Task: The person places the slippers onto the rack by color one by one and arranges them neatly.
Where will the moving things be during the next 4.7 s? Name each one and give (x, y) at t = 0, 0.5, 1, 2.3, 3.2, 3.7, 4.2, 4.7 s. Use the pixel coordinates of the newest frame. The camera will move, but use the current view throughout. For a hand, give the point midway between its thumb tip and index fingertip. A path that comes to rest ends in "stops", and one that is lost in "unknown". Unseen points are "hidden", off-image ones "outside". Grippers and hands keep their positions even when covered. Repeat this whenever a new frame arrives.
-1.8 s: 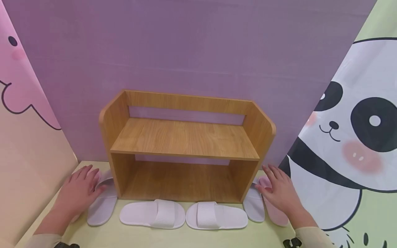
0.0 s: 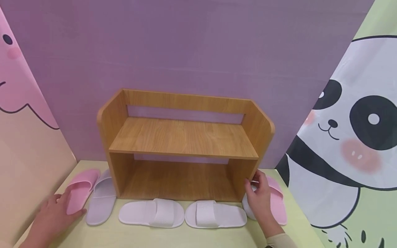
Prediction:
pink slipper: (79, 192) (80, 191) (77, 185) (76, 150) (69, 126) (77, 118) (107, 118) (135, 128)
left hand: (91, 194) (90, 198) (88, 192) (90, 163) (86, 144) (93, 137) (118, 136) (144, 142)

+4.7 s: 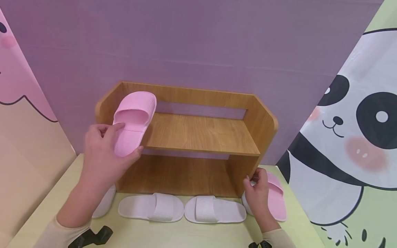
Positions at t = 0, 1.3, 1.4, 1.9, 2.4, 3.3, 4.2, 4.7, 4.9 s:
pink slipper: (133, 123) (140, 125) (140, 125) (141, 125) (141, 126) (138, 128) stops
left hand: (142, 138) (149, 135) (150, 134) (150, 134) (150, 134) (146, 137) (112, 150) (122, 157) (124, 158)

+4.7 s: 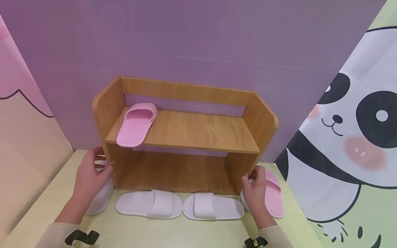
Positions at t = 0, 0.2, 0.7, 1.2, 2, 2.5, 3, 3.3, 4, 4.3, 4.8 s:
pink slipper: (273, 194) (273, 194) (273, 194) (273, 194) (273, 194) (273, 194) (269, 189) (269, 189) (269, 187) (271, 184) (276, 172)
right hand: (253, 170) (253, 170) (253, 170) (252, 175) (261, 187) (271, 189) (275, 193) (273, 194) (273, 194) (275, 191) (278, 182)

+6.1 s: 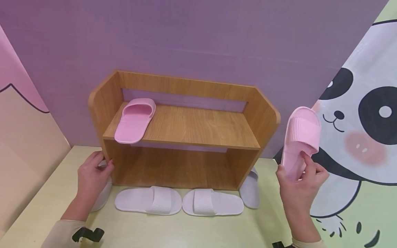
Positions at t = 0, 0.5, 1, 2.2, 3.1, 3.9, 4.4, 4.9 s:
pink slipper: (300, 143) (293, 138) (264, 136) (204, 128) (181, 119) (173, 119) (170, 119) (168, 120)
right hand: (295, 158) (289, 155) (264, 155) (215, 145) (192, 129) (182, 128) (177, 131) (173, 134)

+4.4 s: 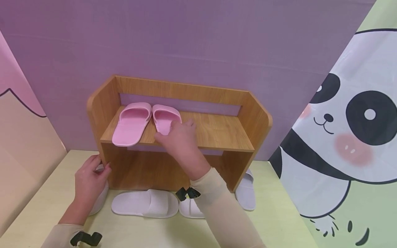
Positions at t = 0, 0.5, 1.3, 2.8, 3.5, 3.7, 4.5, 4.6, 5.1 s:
right hand: (173, 134) (170, 137) (166, 137) (205, 145) (218, 167) (221, 171) (237, 186) (238, 186) (247, 191)

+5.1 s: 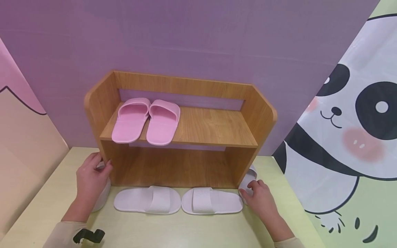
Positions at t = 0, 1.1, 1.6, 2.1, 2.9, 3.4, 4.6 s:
light gray slipper: (248, 184) (249, 184) (251, 180) (258, 170) (269, 151) (278, 143) (290, 125)
right hand: (250, 188) (251, 186) (256, 184) (262, 176) (271, 164) (278, 159) (285, 150)

